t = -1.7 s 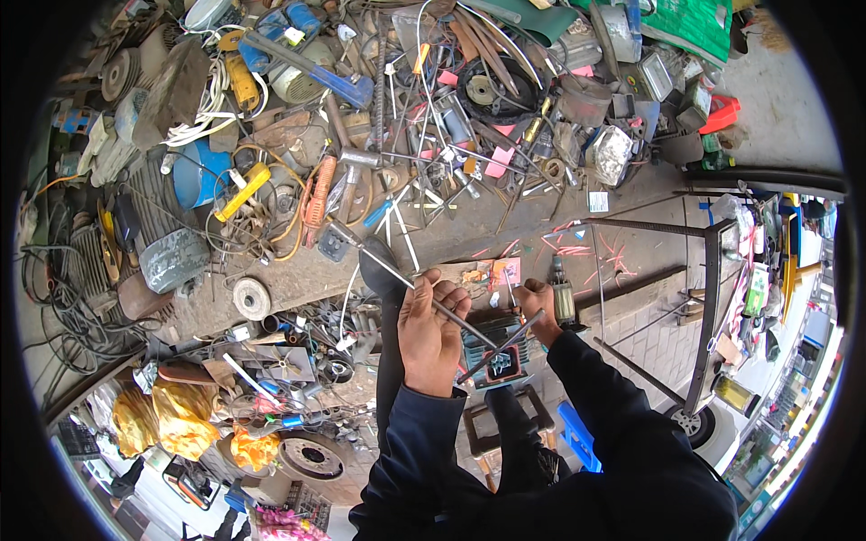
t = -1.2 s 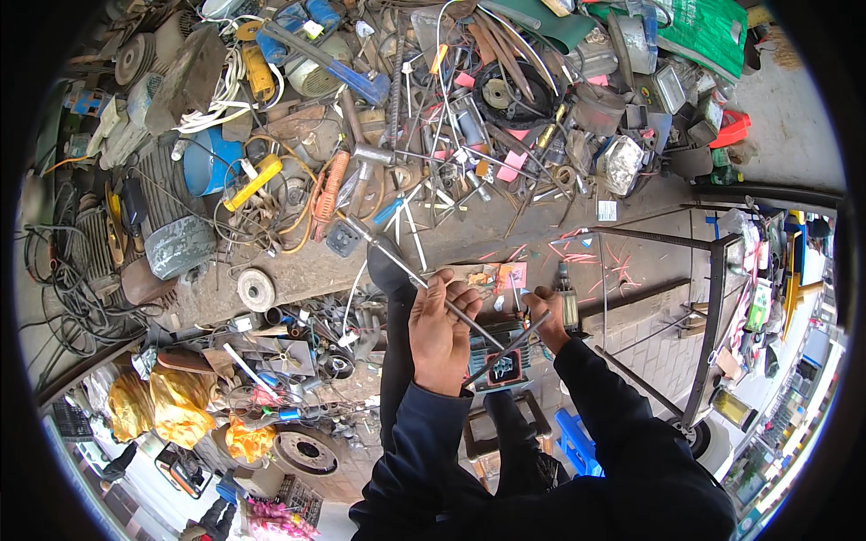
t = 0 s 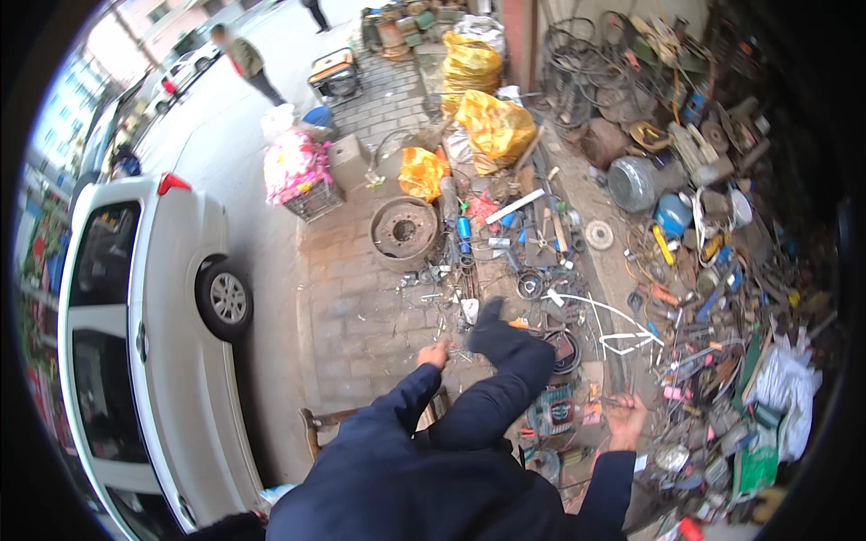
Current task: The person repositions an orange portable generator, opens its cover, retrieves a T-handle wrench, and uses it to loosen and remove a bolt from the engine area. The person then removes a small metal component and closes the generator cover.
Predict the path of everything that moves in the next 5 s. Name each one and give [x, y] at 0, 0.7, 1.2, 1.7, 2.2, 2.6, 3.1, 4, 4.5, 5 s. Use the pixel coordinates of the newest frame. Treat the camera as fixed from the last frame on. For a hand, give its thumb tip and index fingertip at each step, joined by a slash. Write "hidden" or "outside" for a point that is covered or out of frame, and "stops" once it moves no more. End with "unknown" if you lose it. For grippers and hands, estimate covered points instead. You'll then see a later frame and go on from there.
steel T-handle socket wrench: [444, 345] [435, 339] [406, 340] [419, 319] [430, 308] [418, 325] [426, 371] [392, 379] hidden hidden
steel T-handle socket wrench: [616, 403] [576, 421] [552, 431] [576, 436] [634, 449] hidden hidden hidden hidden [264, 193]
left hand: [446, 340]/[446, 353] [446, 334]/[449, 340] [408, 342]/[405, 346] [413, 326]/[409, 329] [425, 310]/[422, 315] [421, 334]/[416, 341] [432, 390]/[427, 395] [388, 393]/[388, 393] [322, 335]/[325, 339] [269, 297]/[273, 303]
right hand: [634, 389]/[625, 380] [443, 350]/[448, 344] [540, 430]/[541, 433] [570, 436]/[566, 442] [632, 442]/[624, 450] [670, 416]/[668, 422] [679, 427]/[677, 429] [569, 303]/[575, 306] [430, 252]/[439, 255] [272, 200]/[286, 200]

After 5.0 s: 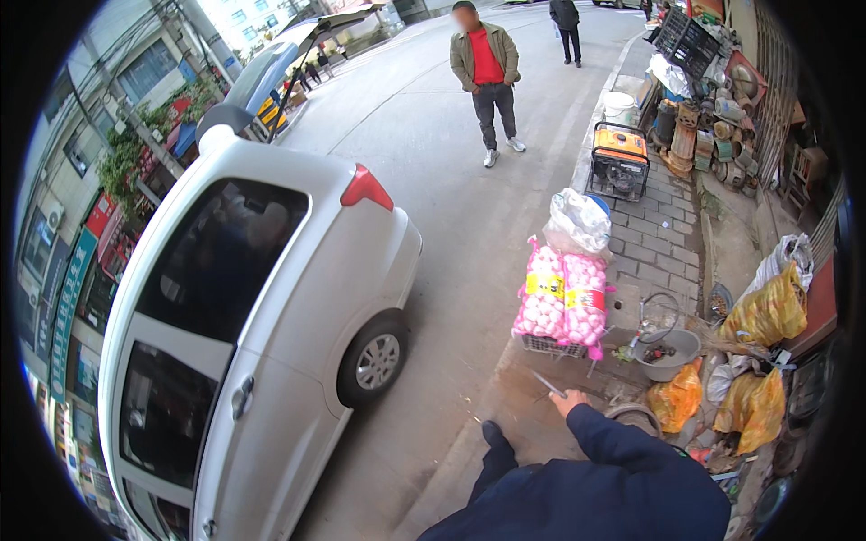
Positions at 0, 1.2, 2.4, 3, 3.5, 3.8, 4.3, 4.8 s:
steel T-handle socket wrench: hidden [456, 195] [549, 134] [566, 165] [577, 161] [573, 159] [573, 148] [575, 145]
steel T-handle socket wrench: [549, 385] [508, 235] [562, 192] [567, 217] [578, 212] stops
left hand: [463, 474]/[462, 476] [447, 215]/[447, 221] [532, 135]/[529, 137] [550, 163]/[549, 163] [562, 167]/[562, 170] [564, 170]/[562, 173] [586, 164]/[582, 169] [589, 162]/[585, 166]
right hand: [552, 397]/[565, 398] [508, 237]/[503, 240] [554, 199]/[554, 200] [561, 226]/[562, 227] [554, 168]/[563, 170] [559, 165]/[563, 170] [563, 156]/[564, 156] [567, 155]/[568, 154]

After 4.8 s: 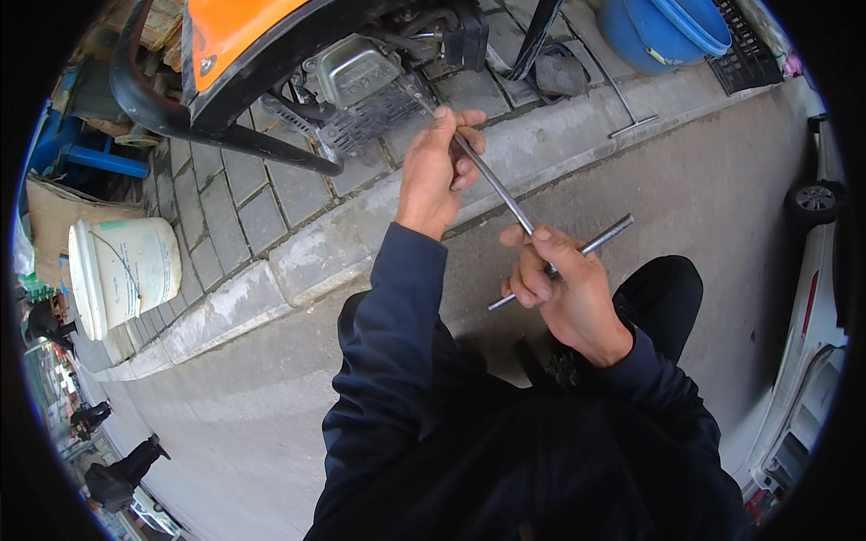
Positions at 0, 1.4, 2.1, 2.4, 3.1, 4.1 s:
steel T-handle socket wrench: [490, 179] [305, 227] [297, 211] stops
steel T-handle socket wrench: [613, 87] [617, 108] [541, 198] [490, 162] [464, 169] [458, 153]
left hand: [443, 110]/[479, 119] [276, 206]/[286, 216] [507, 153]/[523, 169] [469, 111]/[489, 123] [443, 111]/[451, 126] [456, 154]/[482, 169]
right hand: [544, 225]/[506, 241] [625, 122]/[627, 120] [694, 242]/[569, 221] [553, 214]/[506, 198] [503, 214]/[465, 191] [532, 254]/[489, 179]

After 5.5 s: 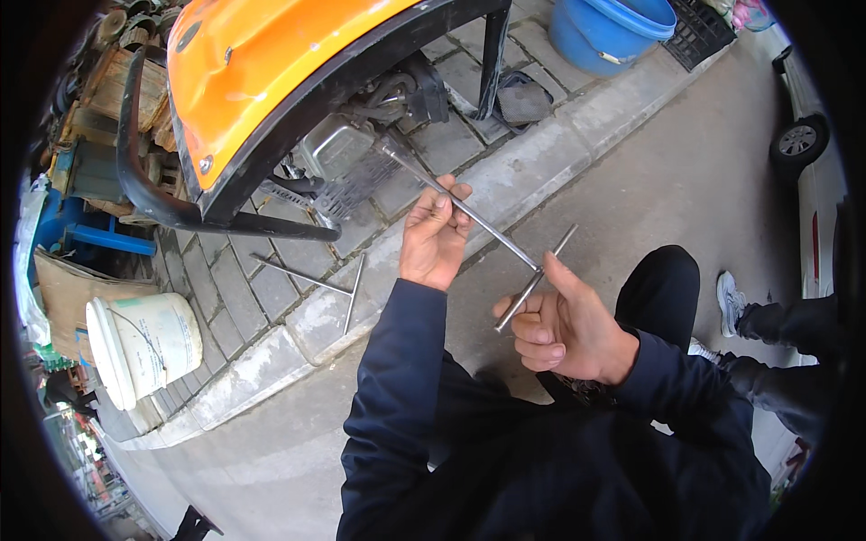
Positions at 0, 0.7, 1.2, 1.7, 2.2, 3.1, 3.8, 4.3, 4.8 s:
steel T-handle socket wrench: [464, 207] [457, 218] [461, 210] [460, 208] [458, 209] [447, 210] [452, 215] [449, 220] [438, 232]
left hand: [440, 196]/[449, 181] [423, 184]/[433, 176] [415, 182]/[428, 164] [436, 184]/[449, 173] [433, 185]/[445, 175] [429, 180]/[440, 183] [415, 176]/[429, 175] [402, 176]/[416, 171] [393, 177]/[407, 174]
right hand: [545, 266]/[507, 315] [533, 296]/[499, 348] [525, 245]/[496, 294] [526, 248]/[516, 276] [524, 251]/[508, 267] [496, 273]/[513, 264] [475, 257]/[491, 257] [457, 241]/[461, 265] [438, 253]/[455, 271]

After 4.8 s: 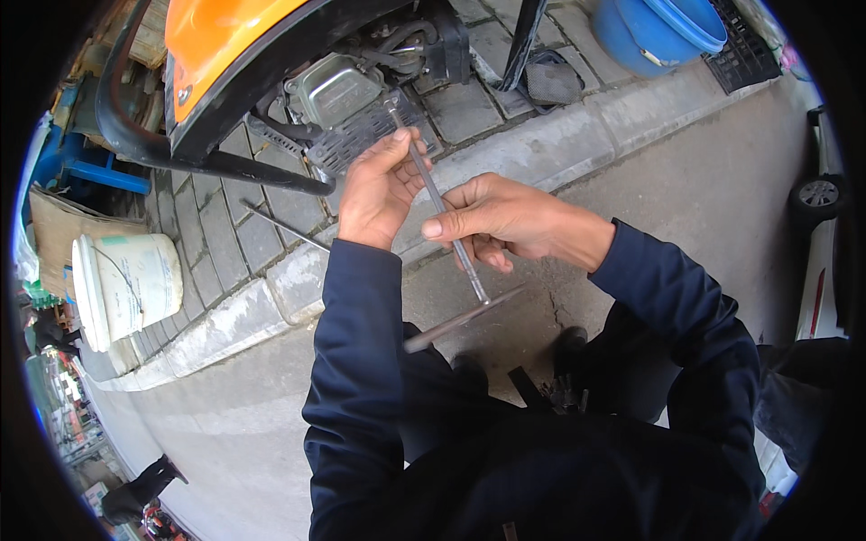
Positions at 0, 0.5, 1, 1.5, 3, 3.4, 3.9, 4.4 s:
steel T-handle socket wrench: [437, 200] [437, 196] [442, 196] [439, 200] [428, 203] [427, 203] [461, 193] [450, 213]
small metal bolt: hidden hidden hidden hidden hidden [383, 95] [387, 95] [380, 168]
left hand: [398, 133]/[413, 133] [395, 131]/[414, 124] [398, 125]/[417, 117] [391, 136]/[405, 127] [376, 127]/[398, 113] [370, 102]/[391, 90] [374, 96]/[391, 88] [366, 155]/[381, 151]
right hand: [433, 223]/[449, 246] [443, 215]/[456, 227] [453, 203]/[453, 223] [445, 204]/[443, 226] [432, 208]/[433, 228] [427, 190]/[419, 223] [451, 191]/[470, 220] [448, 212]/[471, 249]

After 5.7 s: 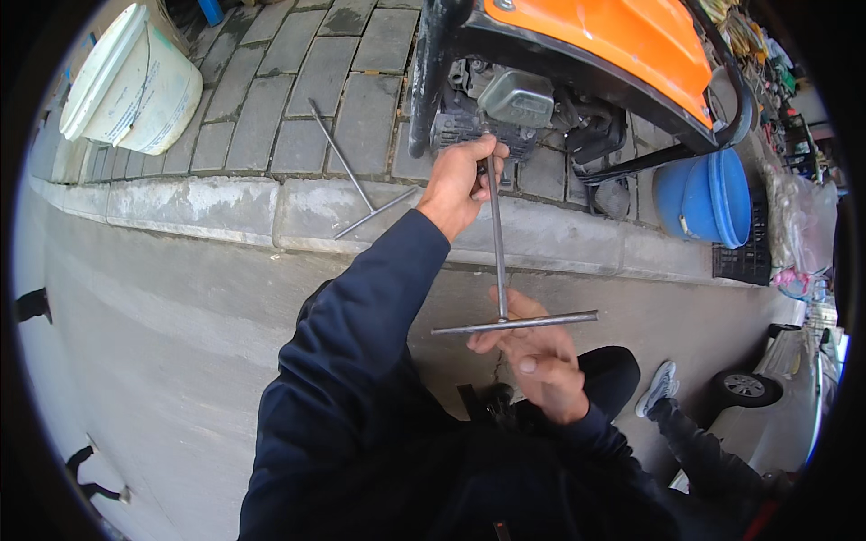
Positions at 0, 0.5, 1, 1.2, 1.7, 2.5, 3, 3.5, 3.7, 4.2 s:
right hand: [523, 341]/[495, 289] [474, 296]/[494, 269] [498, 285]/[494, 291] [516, 264]/[485, 274] [499, 286]/[524, 295] [499, 243]/[483, 260] [489, 248]/[480, 258] [490, 235]/[479, 255] [496, 232]/[481, 248] [509, 227]/[490, 246]

